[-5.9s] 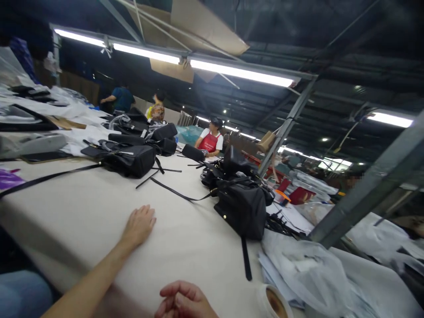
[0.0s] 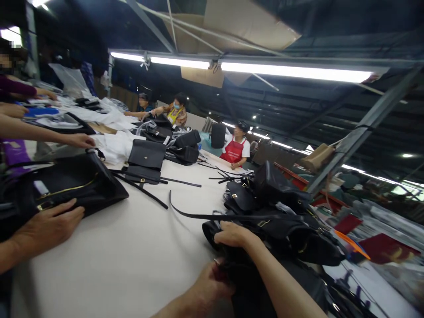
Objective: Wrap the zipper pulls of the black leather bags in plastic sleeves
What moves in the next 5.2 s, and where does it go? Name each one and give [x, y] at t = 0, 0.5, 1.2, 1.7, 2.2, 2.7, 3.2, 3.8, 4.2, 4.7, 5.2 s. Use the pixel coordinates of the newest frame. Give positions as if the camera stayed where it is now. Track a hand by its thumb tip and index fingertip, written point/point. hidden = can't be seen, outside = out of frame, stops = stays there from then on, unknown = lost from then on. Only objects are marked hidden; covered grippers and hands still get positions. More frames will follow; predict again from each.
black leather bag with gold snap and clasp: [265, 278] [275, 273] [245, 301] [249, 297] [245, 294] [255, 306] outside outside outside outside [250, 308]
left hand: [237, 296]/[241, 270] [237, 302]/[240, 289] [195, 230]/[210, 240] [233, 294]/[228, 258] [228, 288]/[226, 250] [224, 289]/[232, 268] [232, 306]/[249, 312] [239, 307]/outside outside [190, 223]/[200, 220] outside
right hand: [215, 239]/[218, 234] [237, 238]/[230, 230] [291, 260]/[292, 258] [290, 258]/[287, 258] [241, 241]/[244, 230] [252, 272]/[252, 273] [254, 265]/[250, 266] [250, 276]/[246, 283] [252, 284]/[246, 285] [226, 292]/[219, 289] unknown

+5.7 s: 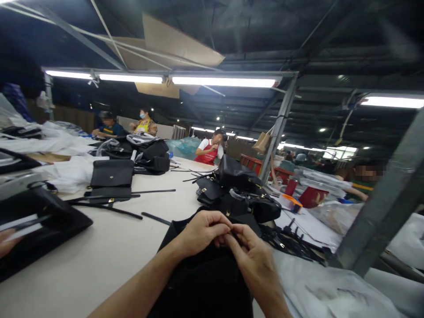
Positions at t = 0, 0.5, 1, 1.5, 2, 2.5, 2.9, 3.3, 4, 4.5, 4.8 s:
black leather bag with gold snap and clasp: [205, 274] [208, 284] [213, 243] [210, 240] [210, 242] [212, 244] [215, 246] [218, 247] [213, 247] stops
left hand: [232, 224]/[235, 227] outside [197, 241]/[215, 235] [236, 213]/[236, 211] [229, 214]/[229, 221] [230, 219]/[235, 213] [229, 217]/[230, 226] [228, 215]/[229, 223] [234, 213]/[224, 219] [230, 222]/[228, 219] [230, 222]/[226, 219]
right hand: [228, 231]/[226, 228] [228, 224]/[230, 224] [236, 218]/[231, 230] [237, 218]/[234, 231] [233, 223]/[227, 225] [234, 222]/[226, 221] [237, 222]/[228, 228] [238, 222]/[231, 233] [235, 222]/[227, 228] stops

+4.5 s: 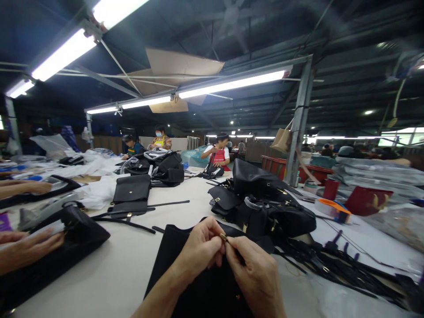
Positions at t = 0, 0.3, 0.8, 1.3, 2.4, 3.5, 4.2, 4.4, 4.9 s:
black leather bag with gold snap and clasp: [207, 276] [206, 277] [206, 277] [208, 277] [208, 276] [213, 283] stops
left hand: [226, 242]/[224, 238] [226, 243]/[222, 239] [225, 241]/[221, 240] [219, 240]/[220, 244] [210, 240]/[215, 250] [232, 253]/[224, 270] [222, 251]/[227, 258] [221, 252]/[228, 262] [220, 250]/[222, 262]
right hand: [231, 243]/[224, 252] [230, 244]/[225, 257] [228, 244]/[226, 259] [226, 244]/[221, 255] [228, 247]/[224, 255] [235, 254]/[232, 268] [235, 255]/[230, 268] stops

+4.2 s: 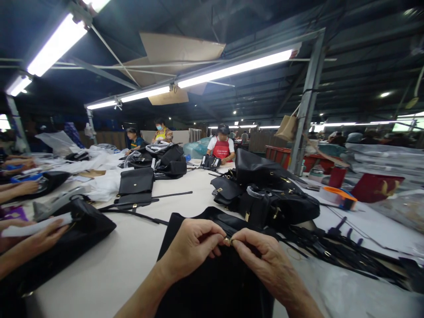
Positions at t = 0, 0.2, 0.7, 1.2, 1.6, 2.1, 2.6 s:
black leather bag with gold snap and clasp: [212, 268] [211, 268] [212, 268] [214, 265] [208, 270] [207, 273] [201, 278]
left hand: [221, 237]/[227, 243] [221, 238]/[227, 247] [220, 236]/[221, 247] [206, 240]/[204, 258] [219, 245]/[217, 250] [216, 241]/[211, 256] [180, 216]/[176, 232]
right hand: [235, 240]/[230, 253] [234, 241]/[229, 253] [233, 242]/[228, 254] [234, 235]/[229, 245] [225, 248]/[221, 260] [223, 250]/[217, 259] [219, 261]/[222, 274]

